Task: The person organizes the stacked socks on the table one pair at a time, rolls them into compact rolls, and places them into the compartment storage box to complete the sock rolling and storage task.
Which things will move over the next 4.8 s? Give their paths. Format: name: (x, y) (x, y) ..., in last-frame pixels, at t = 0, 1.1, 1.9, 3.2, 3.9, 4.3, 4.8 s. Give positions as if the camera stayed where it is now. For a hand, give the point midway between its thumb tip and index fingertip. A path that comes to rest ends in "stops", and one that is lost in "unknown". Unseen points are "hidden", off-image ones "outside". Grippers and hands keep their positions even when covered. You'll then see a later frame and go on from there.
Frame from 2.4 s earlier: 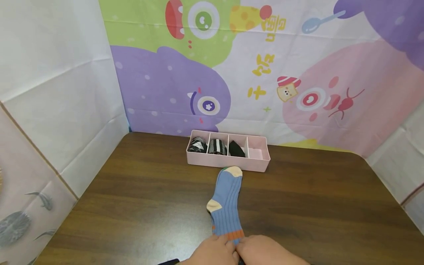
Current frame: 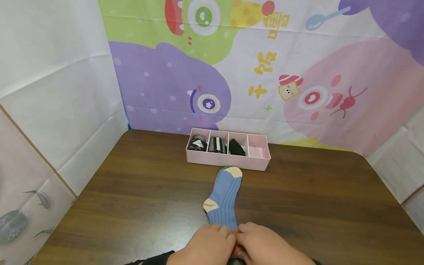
pair of blue and green socks: (223, 202) (231, 209) (234, 208) stops
left hand: (230, 243) (226, 240) (225, 242) (222, 236) (222, 235) (221, 232) (223, 229)
right hand: (233, 246) (235, 240) (233, 247) (229, 233) stops

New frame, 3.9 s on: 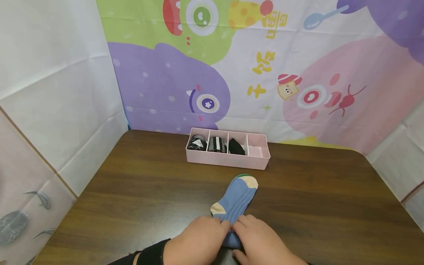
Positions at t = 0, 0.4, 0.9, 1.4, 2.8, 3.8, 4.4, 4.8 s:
left hand: (222, 234) (221, 231) (223, 228) (222, 229) (220, 229) (221, 223) stops
right hand: (230, 236) (232, 237) (231, 234) (232, 234) (229, 228) (228, 225) (228, 223) (227, 229)

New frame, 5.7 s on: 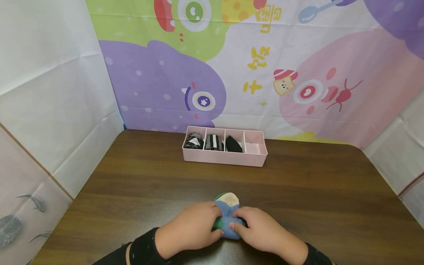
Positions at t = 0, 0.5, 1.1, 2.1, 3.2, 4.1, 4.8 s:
left hand: (220, 221) (219, 219) (219, 219) (216, 208) (218, 210) (219, 212) (217, 216)
right hand: (226, 218) (226, 218) (224, 222) (224, 215) (228, 220) (228, 210) (229, 200)

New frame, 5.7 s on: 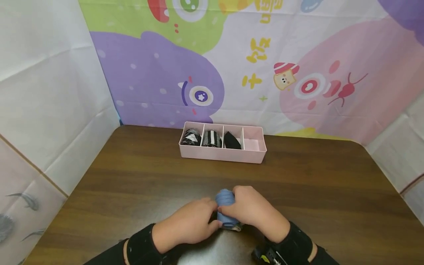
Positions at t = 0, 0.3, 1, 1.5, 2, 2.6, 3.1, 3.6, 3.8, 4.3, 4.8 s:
pair of blue and green socks: (227, 208) (226, 208) (227, 208) (227, 208) (227, 209) (225, 210) (233, 208) (253, 145) (255, 135) (250, 138) (248, 139)
left hand: (217, 216) (216, 216) (189, 126) (187, 129) (185, 130) stops
right hand: (223, 202) (225, 197) (225, 200) (225, 199) (225, 198) (223, 202) (229, 197) (249, 143) (251, 135) (246, 141) (247, 144)

